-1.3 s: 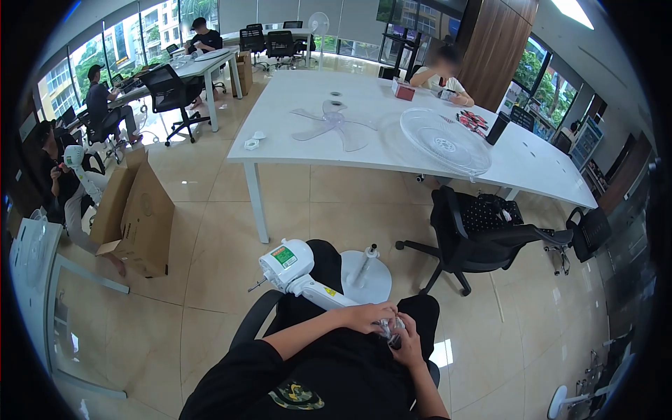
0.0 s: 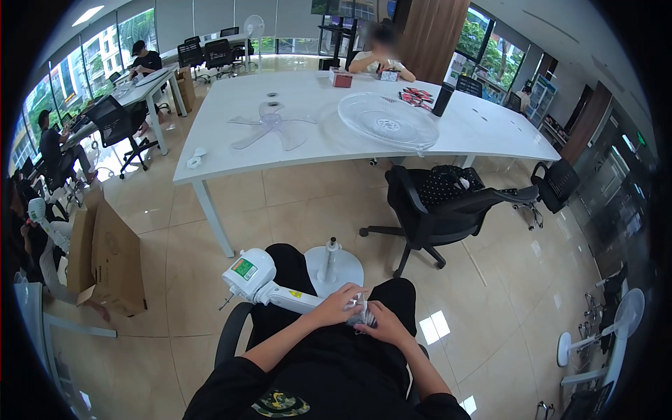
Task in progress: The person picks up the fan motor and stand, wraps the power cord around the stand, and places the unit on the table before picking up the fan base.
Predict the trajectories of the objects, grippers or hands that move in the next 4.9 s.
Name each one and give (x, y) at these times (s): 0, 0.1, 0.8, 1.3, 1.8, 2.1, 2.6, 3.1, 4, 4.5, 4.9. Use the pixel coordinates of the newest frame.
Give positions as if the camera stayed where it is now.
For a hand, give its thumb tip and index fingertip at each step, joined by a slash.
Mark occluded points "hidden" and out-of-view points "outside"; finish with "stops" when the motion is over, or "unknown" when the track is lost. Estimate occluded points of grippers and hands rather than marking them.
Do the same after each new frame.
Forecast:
white fan motor unit with stand column: (292, 299) (293, 299) (292, 295) (288, 281) (284, 273) (313, 255) (371, 271) (376, 232) (318, 125) (310, 113) (310, 107)
white power cord: (360, 313) (363, 311) (365, 329) (369, 316) (354, 316) (376, 322) hidden hidden (343, 185) (329, 155) (324, 139)
left hand: (361, 310)/(367, 292) (362, 306)/(365, 286) (342, 282)/(339, 269) (322, 276)/(319, 260) (211, 234)/(205, 224) (211, 210)/(209, 202) (304, 149)/(305, 142) (275, 136)/(269, 133) stops
right hand: (356, 328)/(365, 306) (355, 327)/(366, 304) (327, 323)/(325, 310) (324, 309)/(308, 299) (310, 286)/(296, 283) (334, 277)/(323, 267) (383, 296)/(381, 286) (391, 257)/(386, 249) (319, 131)/(316, 133) (310, 113)/(303, 122) (305, 106)/(309, 109)

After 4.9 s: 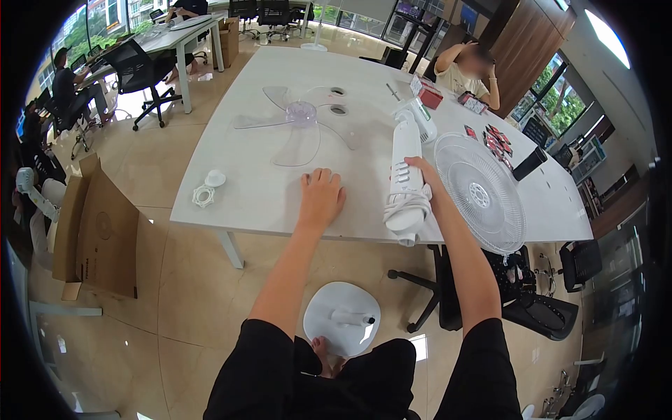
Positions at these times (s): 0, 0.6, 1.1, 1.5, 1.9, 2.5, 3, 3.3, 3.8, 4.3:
white fan motor unit with stand column: (407, 155) (405, 162) stops
round white fan base with pole: (342, 319) (342, 319) (342, 319) (342, 319) (342, 319) (344, 314) (341, 310) (342, 301) (352, 346) (381, 361)
left hand: (341, 190)/(337, 183) (342, 190)/(337, 182) (343, 190)/(338, 183) (344, 189)/(341, 182) (344, 190)/(342, 183) (343, 189)/(340, 181) (341, 187)/(338, 179) (352, 216)/(351, 206) (333, 352)/(338, 360) (350, 349)/(351, 362)
right hand: (407, 161)/(404, 157) (396, 164)/(399, 157) (395, 160)/(404, 169) (379, 315)/(380, 310) (337, 329)/(338, 320) (352, 323)/(351, 313) (364, 322)/(365, 314) (393, 335)/(393, 322) (437, 398)/(428, 372) (439, 418)/(439, 394)

